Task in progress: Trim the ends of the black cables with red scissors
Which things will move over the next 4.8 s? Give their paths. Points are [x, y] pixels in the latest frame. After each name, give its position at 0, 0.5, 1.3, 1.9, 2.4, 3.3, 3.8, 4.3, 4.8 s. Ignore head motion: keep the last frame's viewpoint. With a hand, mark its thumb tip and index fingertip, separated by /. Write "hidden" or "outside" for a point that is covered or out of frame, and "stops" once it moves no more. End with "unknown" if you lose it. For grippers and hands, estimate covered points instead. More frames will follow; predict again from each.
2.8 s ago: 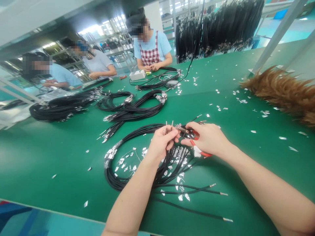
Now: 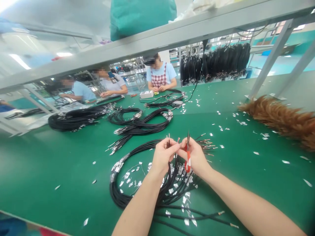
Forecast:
red-handled scissors: [188, 156] [194, 155] [207, 155] [205, 170] [203, 173] [206, 146] [202, 148] [197, 153] [197, 152]
left hand: [180, 144]/[177, 147] [177, 146]/[178, 146] [184, 149]/[183, 151] [181, 147]/[183, 151] [181, 148]/[184, 153] unknown
right hand: [175, 151]/[184, 147] [182, 158]/[187, 151] [196, 149]/[195, 144] [189, 165]/[196, 173] [190, 163]/[190, 174] [194, 144]/[198, 136] [190, 147]/[195, 140] [184, 152]/[191, 146] [185, 151]/[189, 147]

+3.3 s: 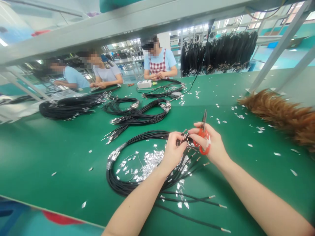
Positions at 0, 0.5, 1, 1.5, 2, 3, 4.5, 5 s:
red-handled scissors: [203, 136] [199, 138] [194, 143] [194, 142] [194, 144] [195, 147] [199, 147] [192, 161]
right hand: [192, 134]/[196, 127] [186, 137]/[192, 131] [181, 142]/[188, 137] [181, 141]/[186, 137] [183, 143]/[186, 140] [183, 144]/[189, 142] [190, 147]/[189, 146] [195, 165]/[195, 170]

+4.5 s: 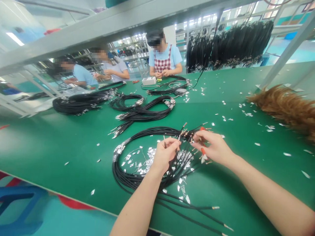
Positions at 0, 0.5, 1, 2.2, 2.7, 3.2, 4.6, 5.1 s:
red-handled scissors: [202, 144] [195, 157] [213, 172] [181, 151] [192, 157] [194, 157] [194, 143] [197, 140]
left hand: [180, 142]/[180, 143] [191, 161]/[194, 163] [202, 173]/[203, 176] [170, 139]/[171, 139] [170, 136]/[171, 142] [171, 137]/[172, 143] [185, 150]/[180, 145] [185, 147]/[183, 151]
right hand: [193, 144]/[192, 143] [197, 161]/[197, 166] [206, 176]/[208, 164] [171, 146]/[181, 146] [178, 153]/[181, 160] [179, 154]/[192, 164] [182, 142]/[187, 136] [185, 141]/[191, 137]

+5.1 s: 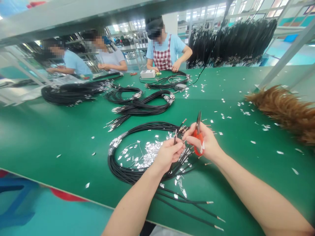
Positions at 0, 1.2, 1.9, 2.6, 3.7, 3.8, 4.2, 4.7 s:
red-handled scissors: [198, 136] [192, 146] [193, 145] [187, 146] [182, 148] [181, 149] [182, 151] [191, 161]
left hand: [185, 142]/[182, 147] [173, 134]/[172, 135] [172, 133]/[170, 134] [185, 150]/[186, 152] [163, 133]/[167, 132] unknown
right hand: [186, 137]/[192, 133] [181, 144]/[187, 141] [182, 142]/[186, 141] [190, 151]/[189, 155] [168, 144]/[180, 142] [168, 146]/[180, 144] [172, 146]/[181, 145] [177, 156]/[176, 154]

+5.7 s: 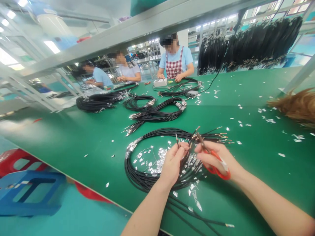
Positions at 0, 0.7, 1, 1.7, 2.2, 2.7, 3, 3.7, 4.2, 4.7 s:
red-handled scissors: [213, 161] [203, 146] [204, 144] [199, 149] [197, 157] [203, 155] [193, 152] [212, 170] [208, 156] [187, 155]
left hand: [184, 147]/[187, 148] [191, 152]/[189, 158] [189, 151]/[188, 154] [185, 148]/[183, 154] [181, 145]/[180, 150] [177, 144]/[175, 148] [186, 149]/[184, 153] [201, 169]/[199, 170] [177, 144]/[177, 146] [168, 141]/[173, 142]
right hand: [195, 155]/[197, 153] [191, 146]/[193, 141] [191, 144]/[194, 139] [191, 147]/[191, 142] [187, 159]/[192, 150] [195, 152]/[198, 149] [193, 152]/[188, 154] [207, 167]/[205, 169] [191, 155]/[197, 151] [174, 151]/[182, 145]

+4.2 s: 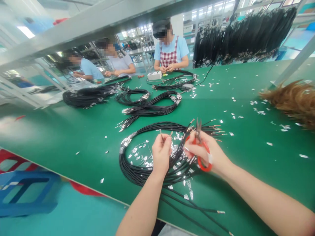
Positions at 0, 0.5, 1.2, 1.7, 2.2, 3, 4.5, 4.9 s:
red-handled scissors: [202, 148] [182, 148] [186, 153] [186, 151] [205, 154] [200, 155] [194, 137] [191, 142]
left hand: [171, 138]/[172, 139] [163, 135]/[168, 136] [171, 139]/[174, 138] [174, 139]/[175, 141] [178, 140]/[176, 145] [179, 143]/[174, 148] [182, 143]/[183, 148] [181, 142]/[180, 146]
right hand: [186, 147]/[192, 143] [169, 145]/[177, 139] [176, 148]/[181, 142] [174, 146]/[181, 142] [188, 148]/[195, 154] [186, 154]/[199, 160] [181, 135]/[184, 130] [183, 138]/[183, 134]

